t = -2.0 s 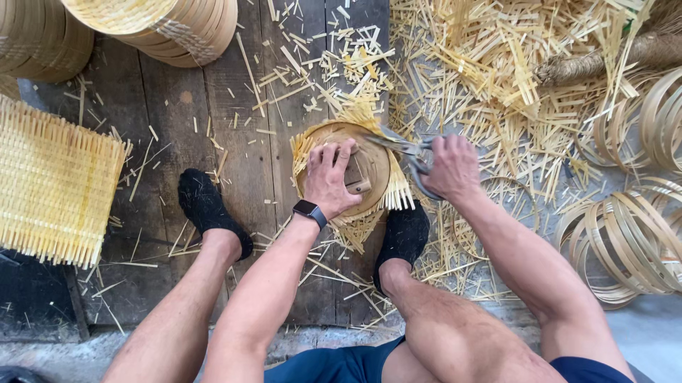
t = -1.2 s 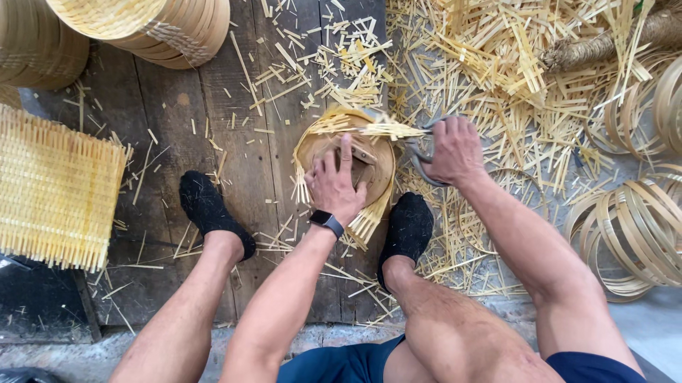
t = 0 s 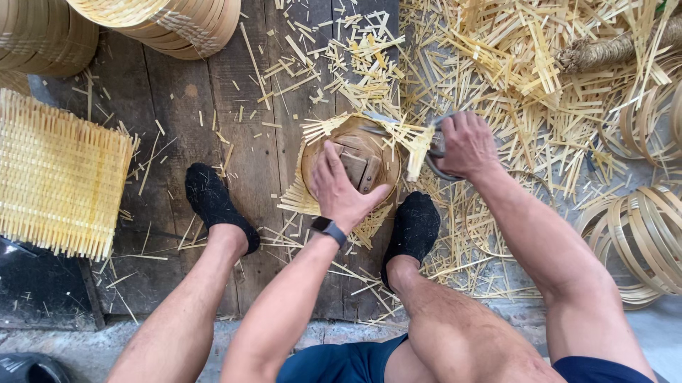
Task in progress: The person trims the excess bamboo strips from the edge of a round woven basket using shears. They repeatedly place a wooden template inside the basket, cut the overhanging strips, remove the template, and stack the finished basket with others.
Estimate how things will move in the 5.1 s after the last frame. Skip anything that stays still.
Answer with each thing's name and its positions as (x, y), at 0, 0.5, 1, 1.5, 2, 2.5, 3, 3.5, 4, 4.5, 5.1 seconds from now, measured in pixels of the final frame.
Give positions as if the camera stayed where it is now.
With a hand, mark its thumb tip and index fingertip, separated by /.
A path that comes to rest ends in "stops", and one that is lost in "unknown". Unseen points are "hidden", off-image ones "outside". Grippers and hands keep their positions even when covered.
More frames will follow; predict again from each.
metal shears: (424, 138) (413, 130) (406, 132) (411, 134) (413, 132) (424, 135) (421, 133) (431, 133) (493, 117) stops
round wooden template: (355, 165) (356, 166) (355, 164) (352, 162) (354, 162) (353, 162) (353, 165) (352, 166) (366, 173) stops
round woven bamboo basket: (351, 167) (351, 167) (350, 165) (349, 163) (351, 163) (350, 163) (351, 166) (351, 169) (363, 172) (369, 173) (368, 174)
left hand: (383, 187)/(323, 137) (357, 198)/(355, 131) (342, 203)/(368, 137) (356, 182)/(352, 131) (361, 191)/(350, 128) (375, 187)/(366, 138) (367, 200)/(379, 156) (365, 198)/(383, 170) (347, 132)/(327, 105) (363, 136)/(355, 124) (373, 121)/(365, 121)
right hand: (441, 143)/(452, 127) (434, 128)/(444, 125) (426, 133)/(444, 134) (433, 135)/(446, 131) (451, 135)/(453, 135) (446, 134)/(454, 130) (434, 142)/(455, 125) (450, 138)/(459, 140) (432, 156)/(462, 135) (447, 127)/(455, 124) (413, 161)/(414, 156)

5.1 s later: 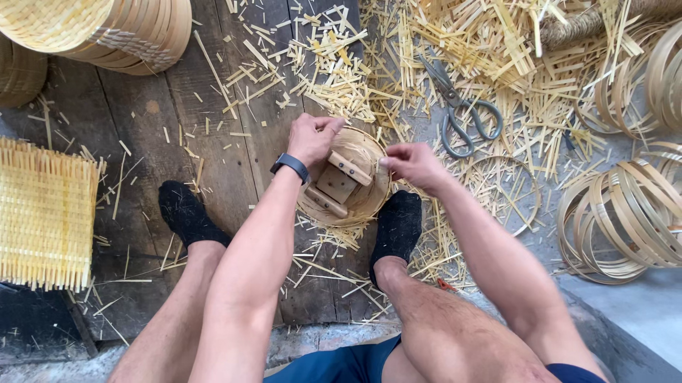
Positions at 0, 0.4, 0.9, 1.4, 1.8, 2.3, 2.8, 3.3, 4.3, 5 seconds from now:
round wooden template: (340, 178) (339, 180) (337, 178) (341, 164) (338, 162) (354, 164) (400, 170) (403, 166) (395, 163) (300, 165)
round woven bamboo basket: (340, 178) (339, 180) (338, 177) (344, 163) (341, 159) (354, 148) (305, 151) (292, 130) outside outside
left hand: (342, 123)/(335, 123) (343, 128)/(334, 125) (295, 160)/(291, 158) (313, 193)/(317, 191) (318, 196)/(323, 194) (316, 189)/(319, 161) (237, 131)/(258, 155) (332, 170)/(328, 151) (100, 46)/(59, 5) (100, 197)/(45, 173)
right hand: (385, 160)/(387, 154) (377, 161)/(382, 158) (381, 175)/(381, 170) (378, 183)/(377, 187) (377, 181)/(378, 185) (372, 157)/(347, 156) (448, 168)/(408, 153) (442, 168)/(419, 147) (439, 162)/(416, 146) (388, 180)/(381, 177)

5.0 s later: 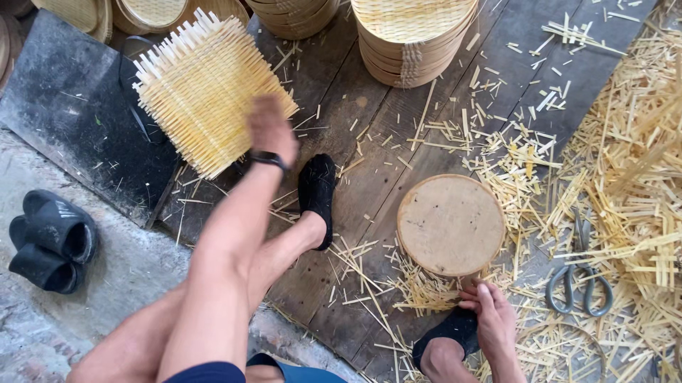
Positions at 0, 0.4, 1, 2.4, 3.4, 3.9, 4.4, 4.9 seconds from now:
square woven bamboo mat: (213, 94) (222, 102) (223, 87) (483, 229) stops
curved bamboo rim strip: (563, 356) (563, 356) (563, 356) (563, 356) (449, 355) (424, 323) (428, 287) (443, 261)
left hand: (278, 129)/(269, 90) (260, 163)/(250, 160) (251, 124)/(245, 126) (397, 191)/(377, 161) (539, 228)/(543, 271) (511, 187)/(503, 233) (460, 182)/(451, 198) (445, 164)/(438, 185)
right hand: (485, 287)/(475, 279) (486, 283)/(476, 278) (492, 279)/(481, 273) (510, 379)/outside (546, 294)/(563, 279) (489, 254)/(514, 252) (596, 247)/(557, 242) (595, 248)/(556, 260)

